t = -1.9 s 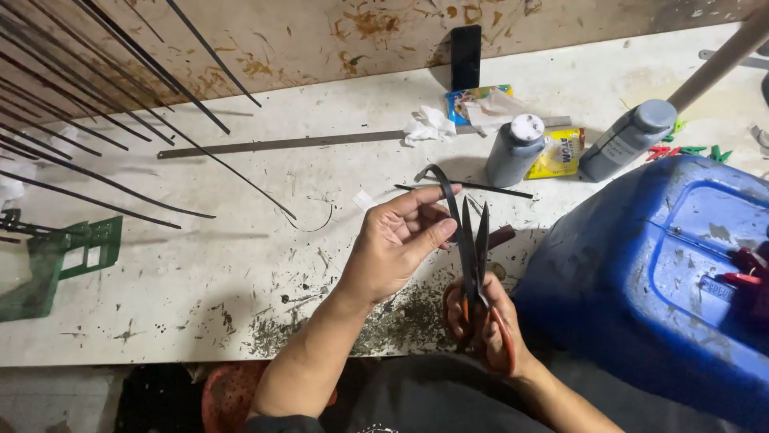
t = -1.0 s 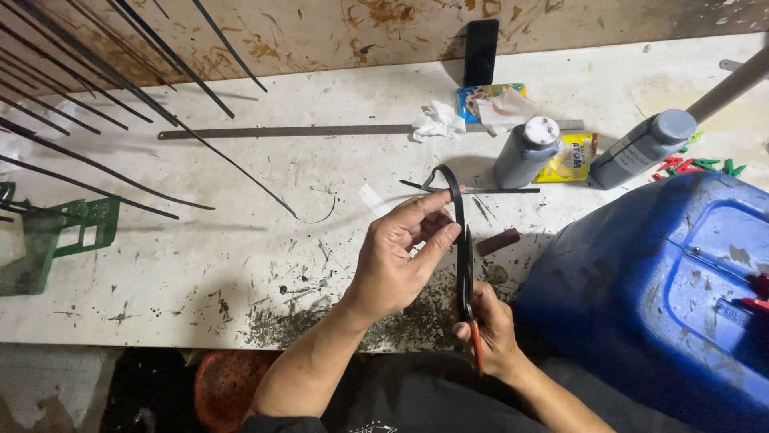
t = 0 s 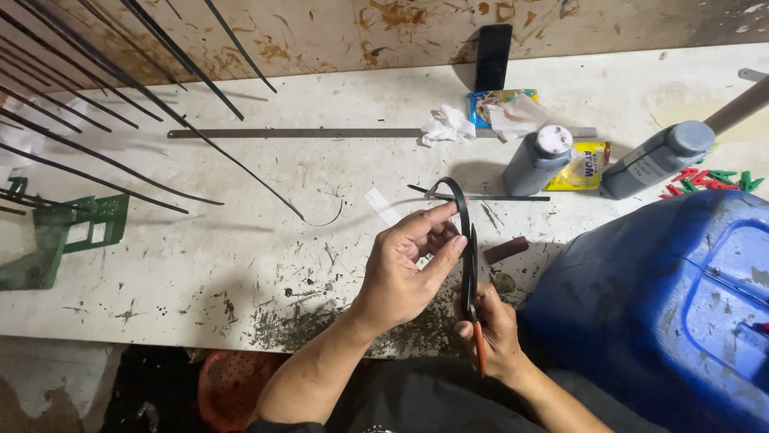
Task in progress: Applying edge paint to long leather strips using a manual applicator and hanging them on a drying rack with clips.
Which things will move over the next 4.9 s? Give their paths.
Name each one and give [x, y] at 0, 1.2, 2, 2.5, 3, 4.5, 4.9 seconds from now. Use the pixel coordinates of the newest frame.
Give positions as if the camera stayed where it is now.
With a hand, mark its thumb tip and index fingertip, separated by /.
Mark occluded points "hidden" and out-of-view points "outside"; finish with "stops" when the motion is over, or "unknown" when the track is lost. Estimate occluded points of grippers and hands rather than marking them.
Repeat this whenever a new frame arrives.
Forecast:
orange-handled scissors: [472, 308] [478, 318] [481, 323] [482, 327] [476, 327] [484, 322] [487, 324]
long black leather strip: [465, 224] [472, 229] [468, 224] [479, 240] [465, 231] [485, 242] [489, 234]
left hand: [464, 246]/[459, 203] [466, 253]/[471, 207] [464, 234]/[467, 188] [474, 272]/[479, 220] [463, 240]/[464, 188] [478, 263]/[488, 217] [487, 249]/[493, 202]
right hand: [461, 328]/[457, 292] [467, 335]/[457, 299] [470, 341]/[459, 315] [470, 344]/[460, 305] [457, 336]/[455, 324] [461, 325]/[462, 316] [475, 344]/[464, 301]

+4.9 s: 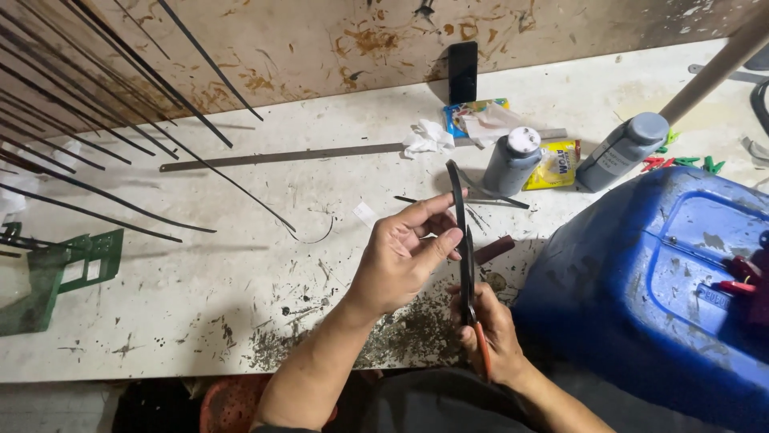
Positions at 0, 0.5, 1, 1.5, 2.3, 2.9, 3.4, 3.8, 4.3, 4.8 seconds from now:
long black leather strip: [461, 223] [455, 224] [455, 229] [442, 222] [449, 228] [451, 231] [454, 235] [442, 226] [449, 232] [453, 235]
left hand: [461, 237]/[462, 194] [454, 242]/[455, 195] [453, 256]/[449, 207] [441, 233]/[444, 193] [449, 247]/[449, 206] [449, 253]/[446, 212] [454, 260]/[452, 216] [440, 240]/[440, 192] [448, 252]/[445, 206] [451, 261]/[447, 218]
right hand: [462, 330]/[450, 294] [457, 326]/[449, 293] [456, 322]/[449, 299] [445, 316]/[446, 308] [456, 327]/[446, 295] [457, 326]/[448, 295] [458, 328]/[449, 298] [462, 332]/[448, 311] [456, 337]/[446, 301] [461, 333]/[449, 301]

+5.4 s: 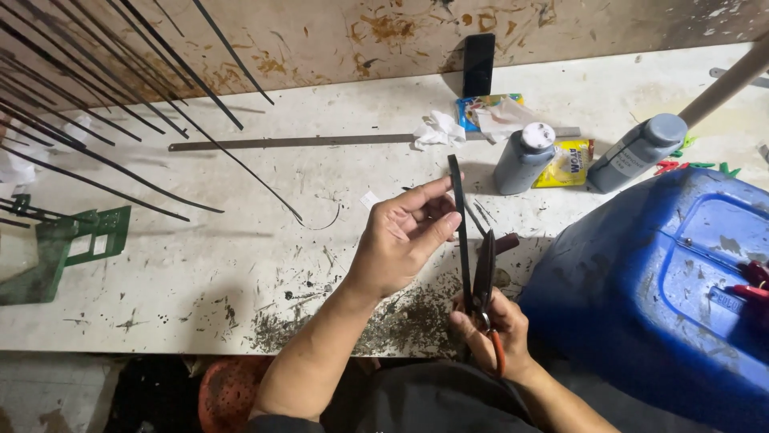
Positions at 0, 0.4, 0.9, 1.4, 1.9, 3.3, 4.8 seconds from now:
orange-handled scissors: [482, 310] [476, 309] [474, 307] [477, 303] [485, 307] [476, 305] [495, 301]
left hand: [457, 226]/[455, 180] [462, 230]/[462, 183] [464, 232]/[463, 185] [465, 235]/[465, 193] [462, 217]/[461, 172] [467, 238]/[465, 188] [471, 220]/[473, 172]
right hand: [455, 315]/[458, 305] [463, 324]/[455, 286] [462, 321]/[457, 287] [464, 318]/[458, 282] [457, 311]/[460, 306] [467, 323]/[459, 282] [479, 312]/[472, 296]

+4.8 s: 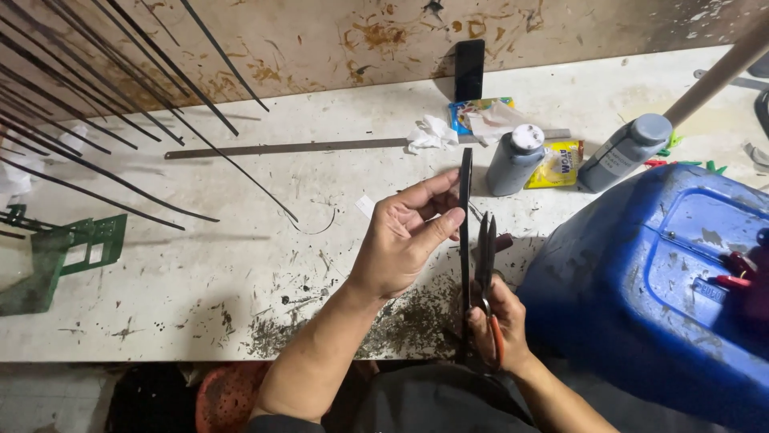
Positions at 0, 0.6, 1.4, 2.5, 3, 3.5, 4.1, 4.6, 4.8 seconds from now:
orange-handled scissors: [487, 298] [471, 302] [476, 295] [479, 297] [479, 295] [476, 299] stops
long black leather strip: [465, 224] [464, 218] [472, 217] [471, 214] [472, 218] [455, 212] [462, 216] [462, 219] [454, 207]
left hand: [460, 219]/[461, 172] [461, 225]/[460, 181] [466, 237]/[466, 192] [468, 232]/[465, 182] [467, 242]/[465, 195] [451, 207]/[454, 170] [459, 232]/[458, 189] [458, 237]/[457, 187] [447, 209]/[445, 162]
right hand: [472, 310]/[465, 294] [460, 313]/[450, 282] [466, 308]/[456, 277] [471, 310]/[455, 279] [468, 306]/[456, 280] [453, 305]/[452, 296] [466, 312]/[452, 283] [466, 306]/[453, 283] [465, 312]/[450, 290]

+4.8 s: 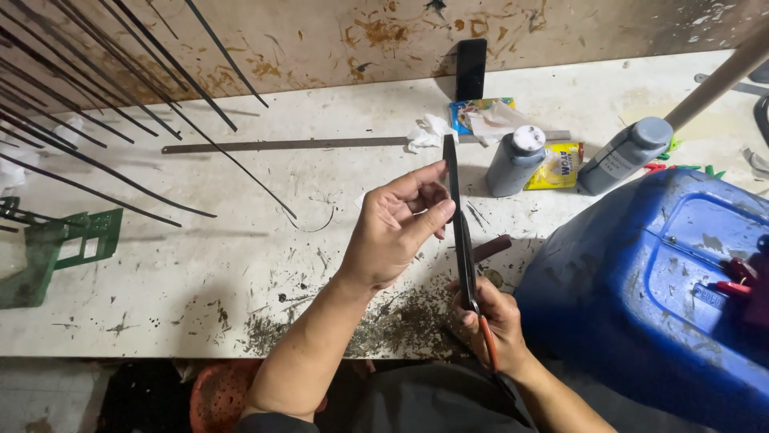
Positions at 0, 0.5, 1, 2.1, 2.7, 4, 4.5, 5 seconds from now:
long black leather strip: [457, 209] [467, 216] [473, 218] [469, 216] [471, 207] [474, 212] [476, 213] [480, 217]
left hand: [450, 211]/[449, 163] [462, 234]/[456, 183] [467, 244]/[462, 196] [468, 240]/[466, 193] [467, 215]/[465, 167] [471, 221]/[472, 186] [470, 231]/[471, 195] [474, 244]/[474, 202]

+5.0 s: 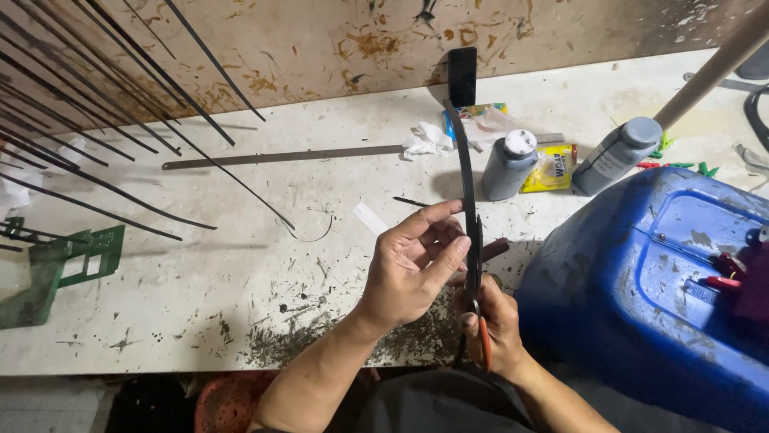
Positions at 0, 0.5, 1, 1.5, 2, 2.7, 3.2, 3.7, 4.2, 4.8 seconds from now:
long black leather strip: [470, 221] [467, 225] [463, 224] [460, 227] [461, 228] [463, 221] [463, 219] [464, 215] [468, 212] [474, 202]
left hand: [465, 248]/[464, 207] [460, 231]/[461, 194] [457, 238]/[457, 204] [455, 248]/[455, 213] [457, 244]/[458, 208] [457, 252]/[458, 220] [458, 241]/[459, 208] [459, 239]/[459, 216] [462, 241]/[461, 214] [465, 219]/[467, 198]
right hand: [468, 317]/[451, 285] [462, 319]/[452, 298] [465, 327]/[448, 290] [461, 325]/[447, 295] [459, 325]/[450, 300] [462, 320]/[448, 291] [461, 319]/[448, 294] [461, 317]/[448, 288] [460, 309]/[450, 277] [462, 298]/[450, 276]

